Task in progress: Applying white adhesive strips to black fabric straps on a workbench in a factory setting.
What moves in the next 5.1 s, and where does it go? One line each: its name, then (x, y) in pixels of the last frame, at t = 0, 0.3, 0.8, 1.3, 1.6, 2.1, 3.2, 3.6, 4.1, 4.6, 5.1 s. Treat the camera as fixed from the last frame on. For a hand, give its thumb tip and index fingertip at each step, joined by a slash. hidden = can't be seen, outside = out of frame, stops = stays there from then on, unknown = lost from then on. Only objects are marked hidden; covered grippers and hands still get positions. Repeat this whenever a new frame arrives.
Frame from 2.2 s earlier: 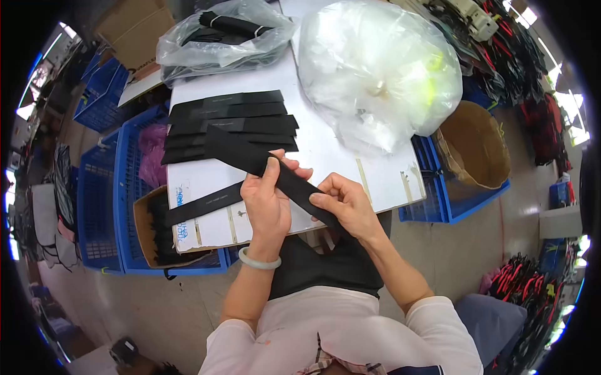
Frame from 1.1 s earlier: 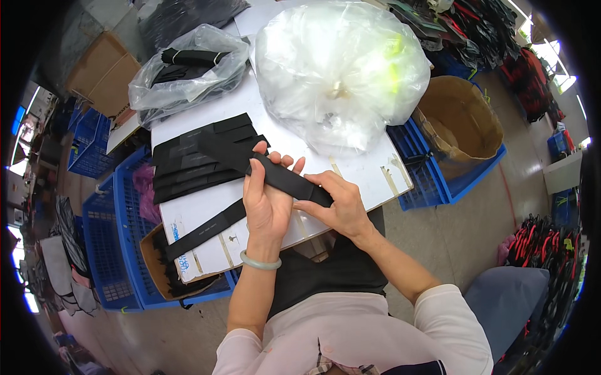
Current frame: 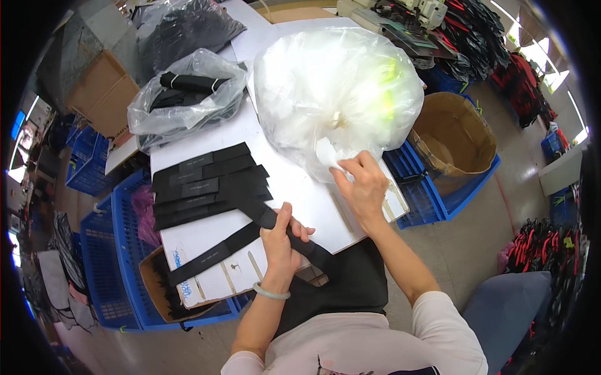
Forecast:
black fabric strap: (272, 223) (288, 223) (295, 228) (308, 232) (315, 233) (306, 238) (277, 234) (276, 233) (267, 234) (261, 233) (269, 251)
small white strip: (328, 154) (317, 205) (331, 214) (347, 228) (354, 230) (336, 231) (329, 254) (312, 251) hidden hidden hidden
left hand: (287, 204)/(290, 214) (314, 212)/(314, 214) (319, 212)/(313, 224) (338, 224)/(332, 233) (346, 229)/(341, 235) (339, 234)/(338, 227) (252, 208)/(274, 227) (250, 205)/(270, 222) (241, 207)/(261, 224) (235, 206)/(254, 226) (316, 256)/(307, 259)
right hand: (341, 171)/(345, 165) (335, 225)/(339, 215) (336, 236)/(335, 228) (370, 211)/(370, 218) (369, 227)/(368, 230) (345, 245)/(349, 236) (319, 260)/(330, 251) (314, 258)/(321, 253) (307, 265)/(306, 252) (303, 268)/(300, 252) (318, 282)/(324, 267)

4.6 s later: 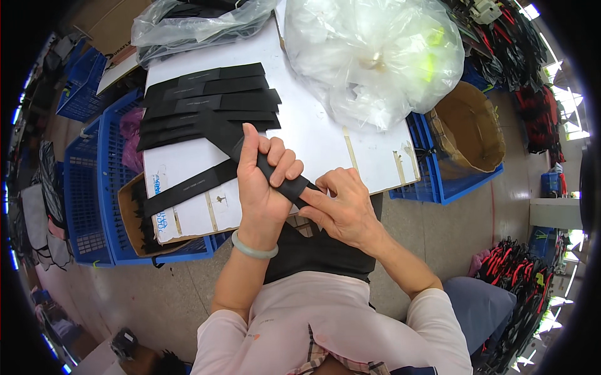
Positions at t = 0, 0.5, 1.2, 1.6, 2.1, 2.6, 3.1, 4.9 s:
black fabric strap: (265, 165) (266, 188) (276, 163) (229, 177) (332, 181) (343, 184) (329, 187) (328, 190)
left hand: (240, 127)/(259, 154) (345, 203)/(326, 205) (254, 127)/(295, 138) (243, 159)/(268, 138) (330, 223)/(343, 190) (335, 211)/(344, 187) (338, 208)/(346, 181) (355, 208)/(358, 181)
right hand: (303, 215)/(304, 196) (316, 235)/(327, 219) (346, 186)/(349, 179) (300, 184)/(304, 187) (363, 198)/(360, 187) (371, 198)/(372, 184) (370, 196)/(372, 183) (274, 201)/(280, 192)

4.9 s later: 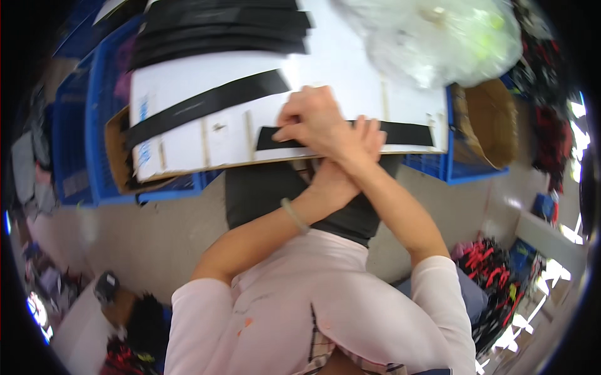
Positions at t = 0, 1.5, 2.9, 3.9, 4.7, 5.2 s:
black fabric strap: (346, 135) (249, 99) (190, 114) stops
black fabric strap: hidden hidden (317, 78) (266, 107) (260, 85) (259, 89)
small white strip: hidden hidden hidden hidden (316, 99) (314, 136)
left hand: (368, 162)/(378, 132) (247, 115)/(248, 98) (313, 49)/(324, 48) (284, 80)/(284, 108) (283, 63)/(308, 86) (234, 42)/(273, 71)
right hand: (277, 139)/(287, 129) (348, 50)/(345, 47) (338, 123)/(357, 100) (404, 54)/(405, 53) (334, 117)/(344, 109) (317, 149)/(336, 146)

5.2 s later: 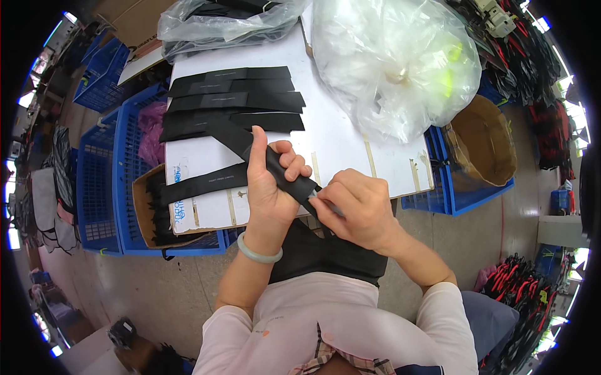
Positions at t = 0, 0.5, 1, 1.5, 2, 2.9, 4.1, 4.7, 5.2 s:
black fabric strap: (272, 164) (268, 161) (269, 162) (258, 157) (320, 156) (349, 184) hidden (343, 187) (333, 190)
left hand: (251, 128)/(281, 149) (243, 128)/(270, 145) (248, 128)/(270, 144) (250, 139)/(286, 160) (319, 200)/(317, 192) (350, 210)/(363, 189) unknown
right hand: (318, 204)/(330, 200) (317, 198)/(328, 192) (306, 208)/(310, 184) (311, 218)/(311, 197) (374, 173)/(381, 165) (382, 202)/(384, 187) unknown

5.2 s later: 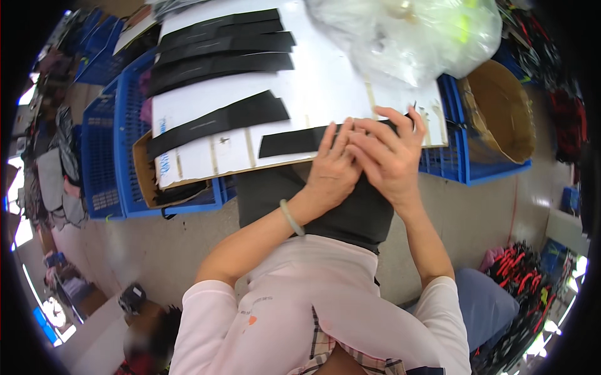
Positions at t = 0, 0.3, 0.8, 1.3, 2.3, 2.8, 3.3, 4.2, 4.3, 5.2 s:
black fabric strap: (329, 137) (341, 136) (334, 140) (349, 134) (207, 129) (197, 121) stops
black fabric strap: (211, 67) (211, 67) (211, 67) (211, 67) (205, 71) (206, 79) (272, 68) (271, 87) (238, 119) (274, 115)
left hand: (359, 162)/(370, 138) (367, 159)/(373, 133) (369, 164)/(377, 136) (358, 161)/(373, 138) (234, 136)/(226, 119) (206, 76)/(218, 63) (258, 40)/(268, 45) (289, 70)/(290, 85) (258, 107)/(261, 119) (297, 103)/(305, 111)
right hand: (357, 149)/(359, 138) (296, 143)/(292, 134) (284, 142)/(287, 139) (284, 138)/(286, 132) (216, 76)/(217, 64) (262, 102)/(280, 98) (312, 98)/(311, 106) (315, 126)/(324, 114) (373, 79)/(375, 75) (407, 71)/(409, 68)

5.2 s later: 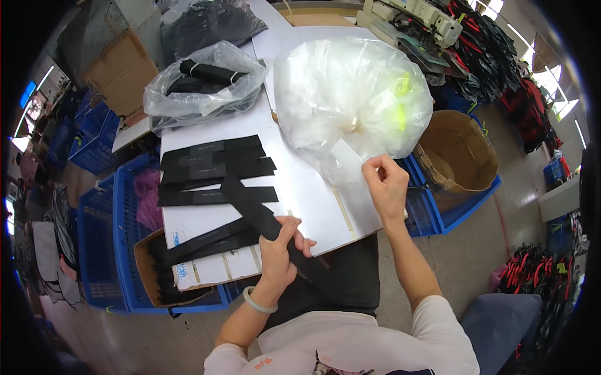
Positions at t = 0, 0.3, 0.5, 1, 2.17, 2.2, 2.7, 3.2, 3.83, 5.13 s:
black fabric strap: (277, 232) (291, 211) (283, 220) (270, 225) (266, 223) (265, 224) (261, 222) (262, 219) (319, 237) (329, 233)
small white strip: (347, 157) (318, 207) (311, 216) (306, 225) (297, 240) (296, 239) hidden hidden hidden hidden
left hand: (291, 220)/(297, 224) (325, 211)/(323, 195) (318, 223)/(315, 206) (288, 211)/(296, 220) (247, 202)/(267, 215) (246, 202)/(267, 216) (239, 200)/(261, 214) (250, 218)/(290, 199) (300, 266)/(296, 244) (340, 254)/(345, 231)
right hand: (366, 172)/(368, 169) (342, 224)/(344, 218) (336, 233)/(337, 227) (317, 239)/(322, 234) (303, 247)/(308, 240) (301, 247)/(304, 240) (299, 263)/(293, 240) (313, 264)/(313, 246) (351, 234)/(349, 229) (364, 237)/(362, 224)

